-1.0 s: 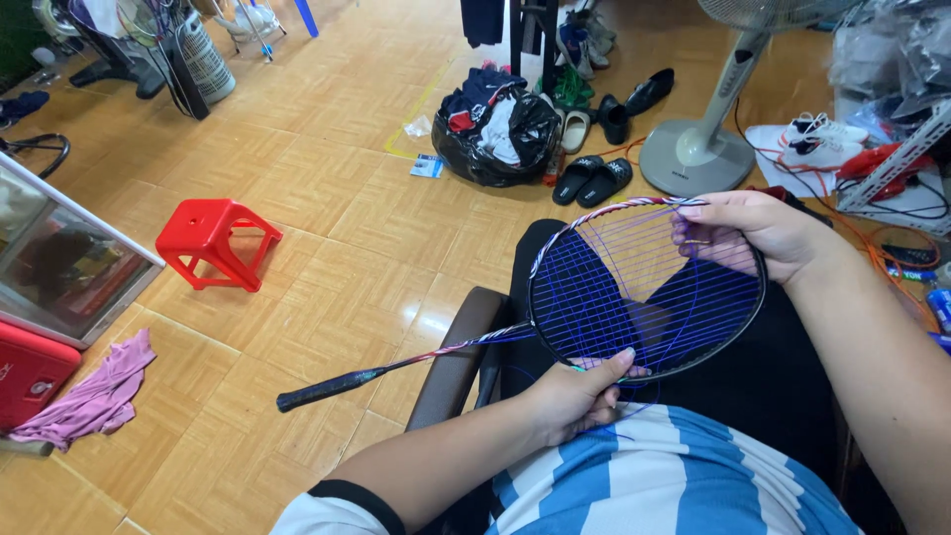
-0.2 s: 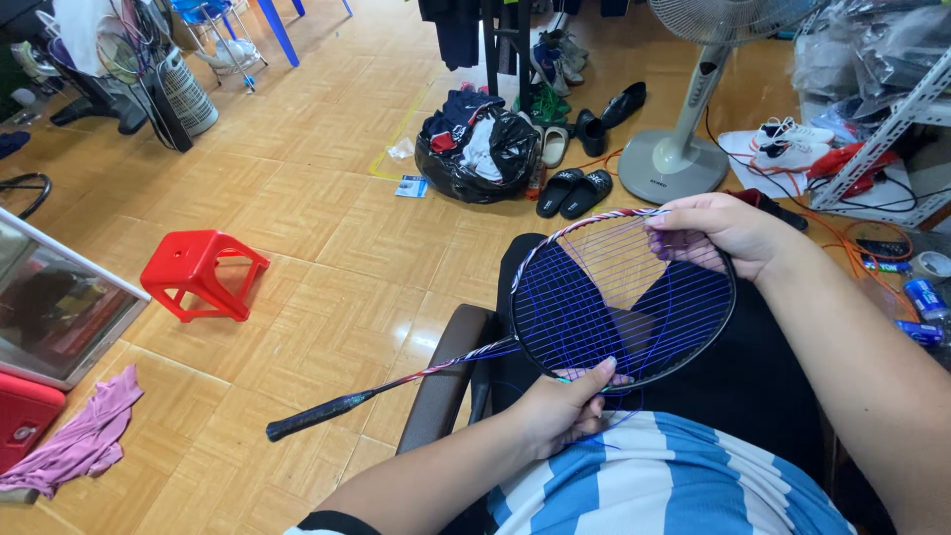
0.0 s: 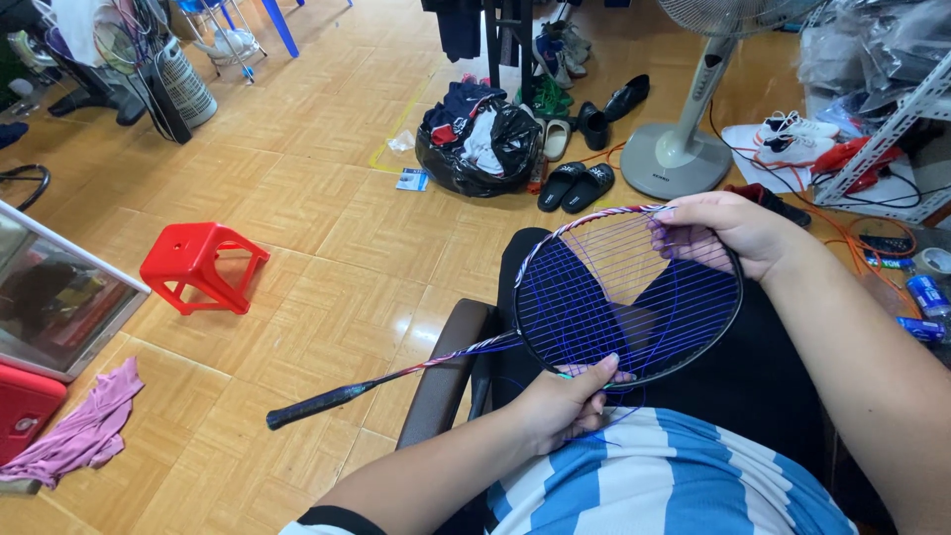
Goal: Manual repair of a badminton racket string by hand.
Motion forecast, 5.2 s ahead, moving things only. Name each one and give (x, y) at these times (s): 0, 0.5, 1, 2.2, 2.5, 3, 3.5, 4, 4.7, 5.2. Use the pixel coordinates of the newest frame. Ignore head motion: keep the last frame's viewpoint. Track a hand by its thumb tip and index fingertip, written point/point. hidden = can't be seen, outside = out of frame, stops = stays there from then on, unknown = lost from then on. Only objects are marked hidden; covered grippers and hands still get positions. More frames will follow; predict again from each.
badminton racket with blue strings: (599, 305) (601, 305) (599, 307) (599, 305) (602, 311) (604, 317) (608, 319) (611, 326) (604, 345) (588, 352)
left hand: (612, 356)/(617, 386) (611, 355)/(625, 384) (611, 355)/(625, 385) (611, 358)/(629, 384) (611, 362)/(627, 388) (613, 365)/(629, 395) (612, 366)/(603, 408) (642, 452)/(594, 432) (636, 274)/(646, 257) (612, 271)/(612, 271)
right hand: (668, 211)/(653, 222) (674, 211)/(659, 218) (661, 222)/(656, 229) (662, 221)/(644, 223) (672, 224)/(645, 230) (687, 229)/(637, 239) (690, 237)/(632, 237) (712, 239)/(647, 239) (698, 261)/(636, 257) (670, 280)/(626, 274)

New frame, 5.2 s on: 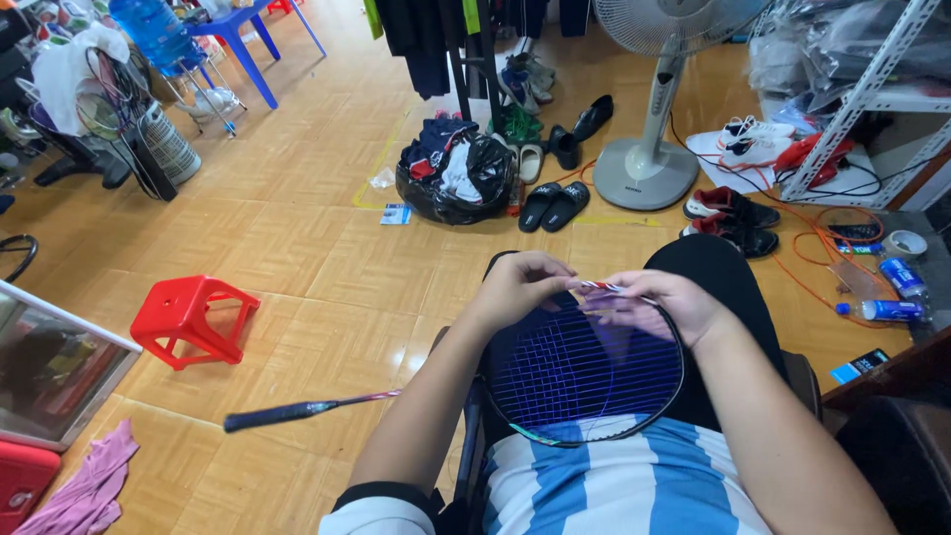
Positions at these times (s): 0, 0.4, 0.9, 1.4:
left hand: (573, 286)/(574, 286) (569, 277)/(571, 280) (555, 259)/(561, 276) (523, 303)/(536, 300)
right hand: (629, 289)/(590, 288) (578, 305)/(574, 284) (573, 287)/(579, 283) (598, 278)/(598, 276)

